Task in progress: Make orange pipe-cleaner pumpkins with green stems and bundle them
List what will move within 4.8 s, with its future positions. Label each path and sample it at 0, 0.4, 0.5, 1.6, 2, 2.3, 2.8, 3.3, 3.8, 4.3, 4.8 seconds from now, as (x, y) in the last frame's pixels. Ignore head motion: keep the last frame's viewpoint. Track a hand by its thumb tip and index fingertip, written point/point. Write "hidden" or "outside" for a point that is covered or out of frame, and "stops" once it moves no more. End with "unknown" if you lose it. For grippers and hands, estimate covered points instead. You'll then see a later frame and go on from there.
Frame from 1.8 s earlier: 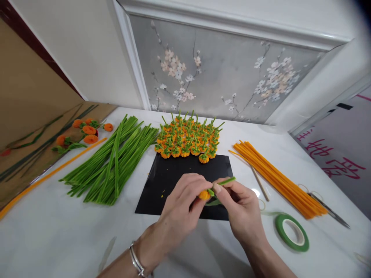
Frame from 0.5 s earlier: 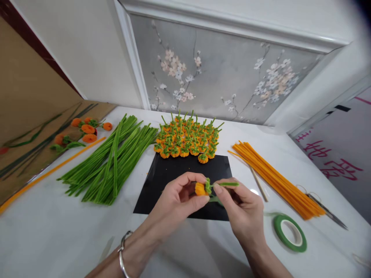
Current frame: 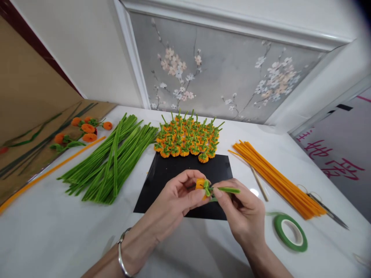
left hand: (208, 191)/(205, 182) (212, 204)/(205, 189) (212, 202)/(205, 177) (204, 210)/(209, 191) (199, 200)/(208, 197) (195, 195)/(207, 198) (196, 198)/(209, 195) (205, 195)/(209, 179) (208, 200)/(206, 176) (211, 201)/(210, 190) (211, 193)/(212, 185)
right hand: (217, 191)/(212, 192) (220, 192)/(214, 195) (221, 193)/(213, 196) (220, 197)/(211, 199) (216, 196)/(207, 198) (214, 198)/(201, 200) (213, 197)/(203, 200) (217, 193)/(213, 196) (219, 189)/(215, 191) (218, 188)/(212, 188) (215, 191)/(208, 192)

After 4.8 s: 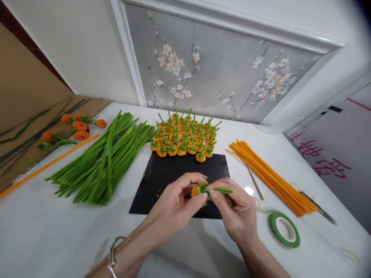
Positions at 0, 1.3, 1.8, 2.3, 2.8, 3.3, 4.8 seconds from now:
orange pipe-cleaner pumpkin bunch with green stems: (199, 190) (199, 203) (199, 204) (198, 191) (194, 192) (191, 191) (193, 213)
green floral tape strip: hidden hidden hidden (208, 204) (205, 204) (200, 208) (205, 211)
left hand: (209, 194)/(209, 185) (195, 192)/(206, 199) (196, 184)/(203, 188) (206, 198)/(205, 191) (200, 196)/(206, 194) (193, 191)/(202, 188) (202, 199)/(201, 189)
right hand: (213, 191)/(205, 193) (206, 195)/(195, 198) (207, 194)/(201, 201) (209, 189)/(204, 191) (206, 192)/(201, 196) (203, 192)/(200, 193) (202, 197)/(199, 206)

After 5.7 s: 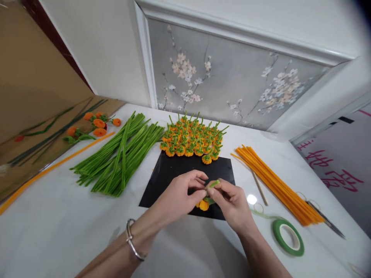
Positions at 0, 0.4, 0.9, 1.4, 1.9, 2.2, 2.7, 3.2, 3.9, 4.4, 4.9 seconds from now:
orange pipe-cleaner pumpkin bunch with green stems: (204, 203) (201, 204) (202, 208) (205, 210) (204, 204) (205, 199) (205, 204) (207, 194) (201, 194) (205, 191) (208, 193)
left hand: (206, 192)/(210, 181) (206, 193)/(207, 182) (208, 196)/(211, 183) (209, 200)/(209, 184) (204, 192)/(208, 182) (201, 190)/(209, 184) (208, 196)/(208, 187) (203, 191)/(211, 191) (208, 197)/(215, 198) (202, 188)/(206, 200) (203, 190)/(208, 201)
right hand: (209, 188)/(207, 197) (207, 190)/(204, 196) (209, 192)/(207, 202) (213, 193)/(203, 194) (208, 189)/(205, 193) (209, 187)/(208, 192) (212, 191)/(211, 179) (212, 190)/(211, 177) (214, 191)/(215, 201) (212, 193)/(211, 197) (212, 193)/(208, 198)

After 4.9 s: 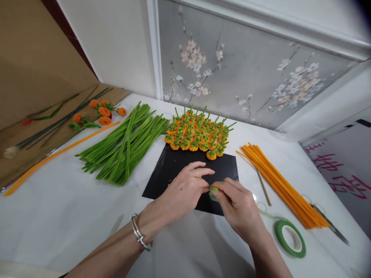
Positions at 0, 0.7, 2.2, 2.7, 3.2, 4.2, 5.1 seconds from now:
orange pipe-cleaner pumpkin bunch with green stems: (211, 188) (207, 197) (201, 188) (199, 188) (200, 201) (204, 198) (197, 184)
green floral tape strip: (213, 196) (219, 195) (219, 189) (232, 198) (218, 188) (218, 184) (230, 193)
left hand: (206, 185)/(210, 196) (210, 176)/(218, 187) (213, 195)/(213, 200) (206, 188)/(206, 195) (214, 195)/(219, 199) (212, 190)/(213, 196) (209, 186)/(210, 192)

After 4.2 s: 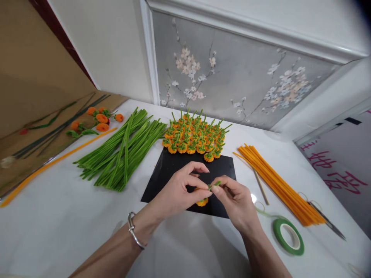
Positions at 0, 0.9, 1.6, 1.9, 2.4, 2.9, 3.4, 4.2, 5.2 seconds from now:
orange pipe-cleaner pumpkin bunch with green stems: (203, 200) (196, 187) (194, 192) (197, 181) (194, 174) (196, 178) (191, 167) (201, 184) (203, 187)
green floral tape strip: (216, 186) (227, 194) (214, 192) (212, 164) (207, 165) (221, 177) (223, 176) (224, 179) (215, 173)
left hand: (209, 192)/(212, 198) (207, 189)/(209, 194) (213, 183)/(212, 189) (212, 173)/(208, 174) (210, 172)/(202, 173) (208, 177)/(207, 182) (207, 172)/(206, 174) (212, 175)/(211, 183) (210, 170)/(211, 183)
right hand: (213, 186)/(211, 190) (212, 185)/(209, 189) (208, 175)/(205, 179) (210, 165)/(209, 172) (207, 164)/(205, 171) (208, 170)/(205, 176) (209, 169)/(207, 173) (211, 171)/(206, 175) (214, 172)/(209, 177)

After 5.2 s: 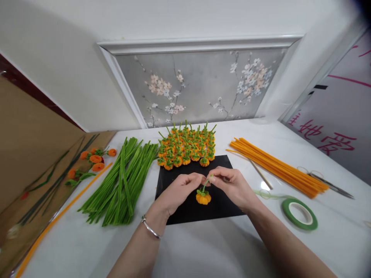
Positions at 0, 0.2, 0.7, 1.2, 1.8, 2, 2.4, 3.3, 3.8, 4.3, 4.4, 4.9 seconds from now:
orange pipe-cleaner pumpkin bunch with green stems: (203, 196) (202, 198) (200, 194) (191, 183) (197, 199) (199, 195) (195, 185) (195, 188) (200, 187) (195, 204) (194, 204) (198, 188)
green floral tape strip: (211, 178) (209, 179) (209, 178) (209, 178) (208, 182) (208, 182) (208, 182) (224, 189) (209, 185) (225, 188) (223, 187) (218, 181)
left hand: (205, 177)/(210, 190) (207, 180)/(208, 186) (208, 183)/(203, 178) (208, 180)/(206, 175) (205, 183)/(209, 191) (206, 183)/(210, 187) (203, 183)/(205, 187) (206, 185)/(210, 190) (204, 184)/(206, 187) (205, 187)/(209, 184) (204, 186)/(208, 184) (203, 185)/(212, 187)
right hand: (209, 178)/(207, 183) (208, 179)/(206, 185) (210, 178)/(208, 170) (211, 176)/(210, 170) (212, 180)/(207, 175) (212, 179)/(207, 182) (210, 179)/(206, 183) (211, 182)/(209, 187) (210, 182)/(209, 186) (210, 183)/(207, 182) (210, 183)/(207, 185) (213, 183)/(211, 189)

